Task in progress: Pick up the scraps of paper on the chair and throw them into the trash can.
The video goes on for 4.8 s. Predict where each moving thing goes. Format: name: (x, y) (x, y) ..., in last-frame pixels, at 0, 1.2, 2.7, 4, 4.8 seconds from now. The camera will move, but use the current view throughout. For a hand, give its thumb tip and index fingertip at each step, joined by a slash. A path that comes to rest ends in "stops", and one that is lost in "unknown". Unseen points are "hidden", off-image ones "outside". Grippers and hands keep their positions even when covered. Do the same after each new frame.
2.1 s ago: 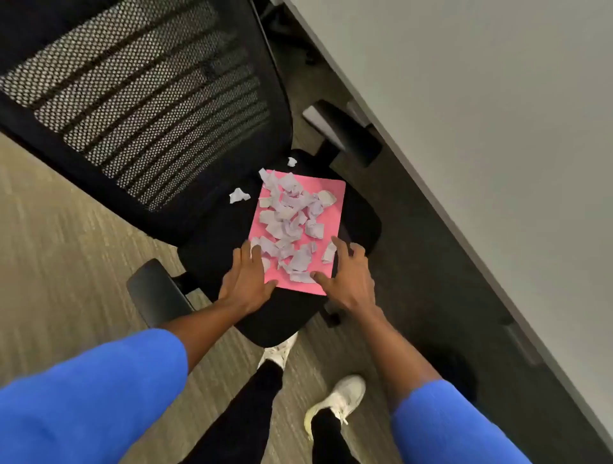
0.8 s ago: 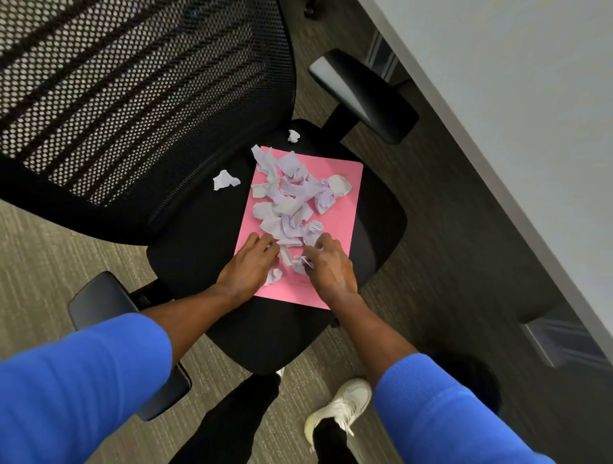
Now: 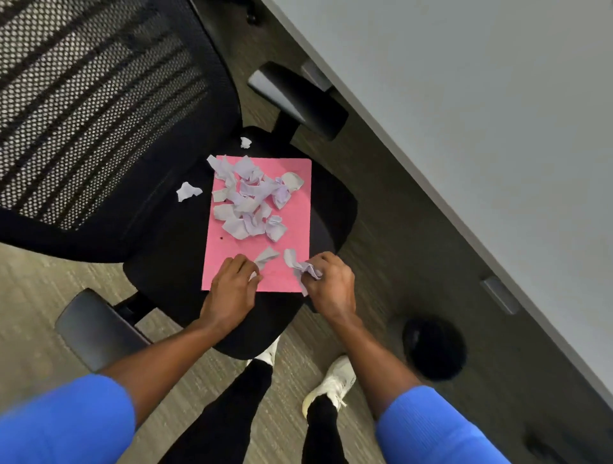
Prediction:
bunch of white paper scraps: (261, 261) (445, 353) hidden hidden hidden
bunch of white paper scraps: (303, 269) (461, 373) hidden hidden hidden
bunch of white paper scraps: (277, 203) (277, 203) (277, 203) (266, 210) (280, 218)
left hand: (255, 279)/(253, 276) (442, 361)/(438, 351) (381, 309)/(373, 312) (264, 236)/(250, 198) (240, 233)/(243, 227)
right hand: (308, 275)/(306, 274) (457, 373)/(459, 375) (398, 308)/(399, 314) (267, 232)/(256, 196) (287, 224)/(285, 217)

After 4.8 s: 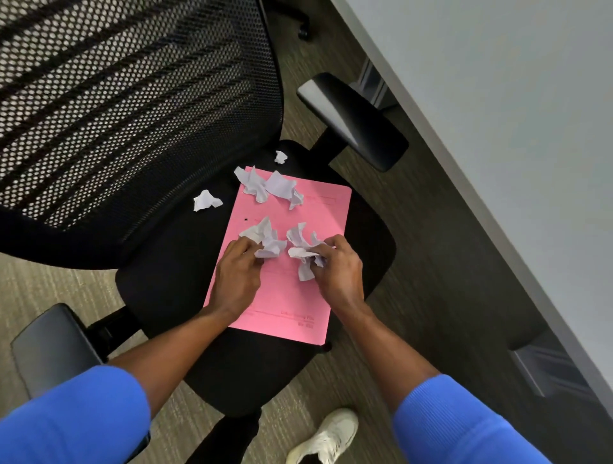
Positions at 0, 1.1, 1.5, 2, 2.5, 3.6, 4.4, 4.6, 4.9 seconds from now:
bunch of white paper scraps: (264, 241) (423, 380) (466, 423) (460, 439) (456, 432) hidden hidden hidden hidden
bunch of white paper scraps: (305, 251) (434, 414) outside outside (466, 441) hidden hidden hidden hidden
left hand: (256, 261)/(261, 254) (413, 385)/(413, 382) (457, 432)/(449, 424) (459, 455)/(446, 435) (456, 450)/(453, 426) (395, 354)/(390, 355) (287, 258)/(243, 220) (276, 250)/(256, 217) (257, 257)/(262, 232)
right hand: (312, 260)/(311, 250) (434, 425)/(439, 414) outside outside (475, 451)/(475, 451) (420, 367)/(421, 363) (279, 217)/(299, 178) (266, 200)/(275, 161) (252, 203)/(242, 168)

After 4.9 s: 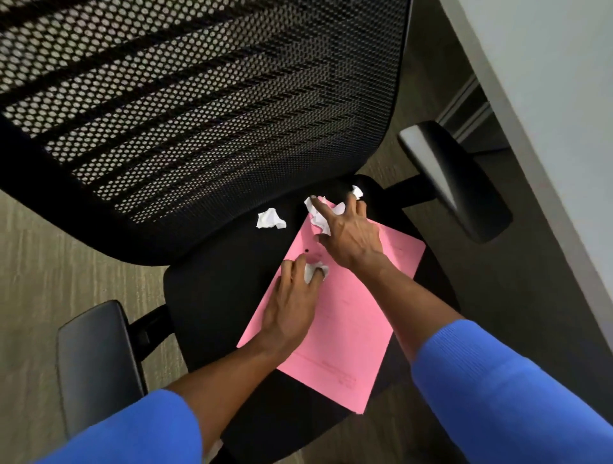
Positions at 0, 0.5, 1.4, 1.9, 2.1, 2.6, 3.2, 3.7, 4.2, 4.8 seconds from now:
bunch of white paper scraps: (314, 272) (308, 281) (278, 244) (273, 246) (264, 255) (267, 277) (395, 373) outside outside outside
bunch of white paper scraps: (324, 214) (334, 230) (350, 200) (333, 242) (310, 264) (312, 278) (426, 408) outside outside outside
left hand: (307, 292)/(320, 267) (301, 289)/(312, 279) (267, 246)/(274, 242) (263, 247)/(270, 241) (256, 257)/(262, 251) (259, 281)/(268, 276) (386, 370)/(397, 372) outside outside outside
right hand: (317, 235)/(317, 196) (339, 234)/(337, 226) (355, 208)/(343, 192) (323, 241)/(323, 232) (308, 267)/(307, 256) (314, 277)/(320, 271) (435, 407)/(437, 408) outside outside outside

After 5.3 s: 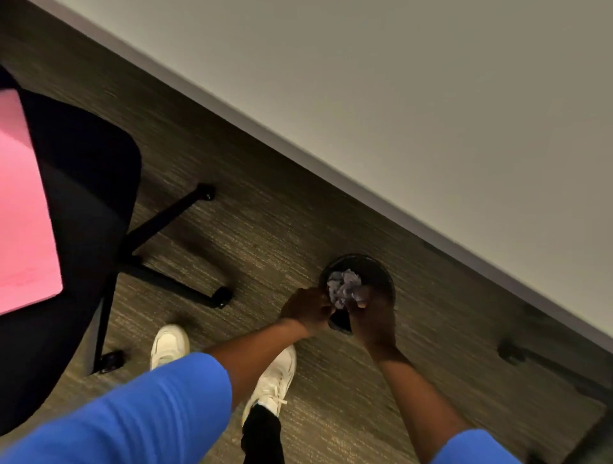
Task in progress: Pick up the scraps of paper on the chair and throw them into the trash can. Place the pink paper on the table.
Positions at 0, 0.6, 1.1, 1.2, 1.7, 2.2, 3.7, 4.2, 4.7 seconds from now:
pink paper folder: (21, 210) (21, 210) (21, 210) (21, 210) (8, 238) outside outside outside outside
left hand: (333, 302)/(329, 298) (149, 270)/(146, 277) outside outside outside outside outside outside outside
right hand: (348, 301)/(354, 291) (172, 280)/(172, 261) (4, 247)/(22, 220) outside/(28, 218) (30, 256)/(41, 218) outside outside outside outside

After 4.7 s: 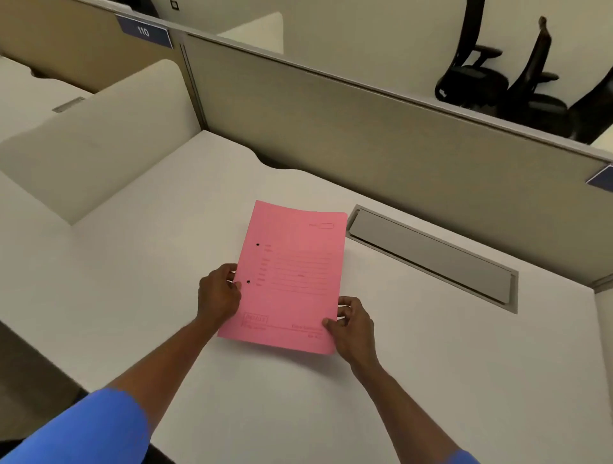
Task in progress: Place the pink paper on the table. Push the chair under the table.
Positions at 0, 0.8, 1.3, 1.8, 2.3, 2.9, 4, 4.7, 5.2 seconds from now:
pink paper folder: (289, 276) (308, 226) (309, 218) (311, 217) (306, 215) stops
left hand: (235, 284)/(237, 269) (276, 221)/(267, 211) (285, 218)/(269, 209) (286, 216)/(272, 208) (278, 219)/(265, 219) (235, 358)/(223, 367) outside outside outside
right hand: (326, 321)/(336, 305) (322, 261)/(335, 247) (323, 251)/(337, 237) (320, 250)/(333, 242) (325, 276)/(335, 261) (298, 385)/(303, 368) outside outside outside

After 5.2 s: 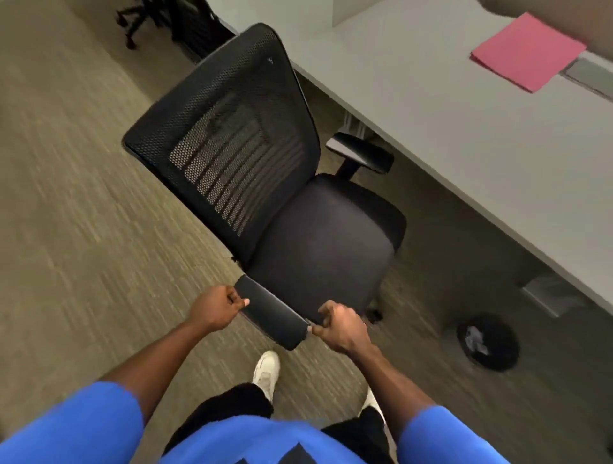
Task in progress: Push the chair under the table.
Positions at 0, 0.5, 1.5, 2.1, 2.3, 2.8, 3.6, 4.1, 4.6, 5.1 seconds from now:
black mesh-back office chair: (278, 210) (282, 212) (303, 214) (338, 220) (350, 224) (366, 244) (379, 246) (392, 241) (419, 228) (432, 216)
left hand: (249, 303)/(235, 313) (199, 185)/(197, 187) (236, 214)/(234, 230) (318, 251)/(306, 264) (336, 275)/(334, 272) (292, 232)/(289, 183) (317, 200)/(317, 156) (358, 185)/(351, 146) (411, 164)/(395, 130) (436, 148)/(417, 117)
right hand: (309, 328)/(320, 312) (257, 333)/(275, 300) (328, 347)/(323, 312) (363, 331)/(373, 308) (358, 307)/(370, 280) (360, 302)/(394, 286) (391, 280)/(438, 290) (440, 257)/(482, 264) (512, 222)/(547, 230) (537, 202)/(572, 208)

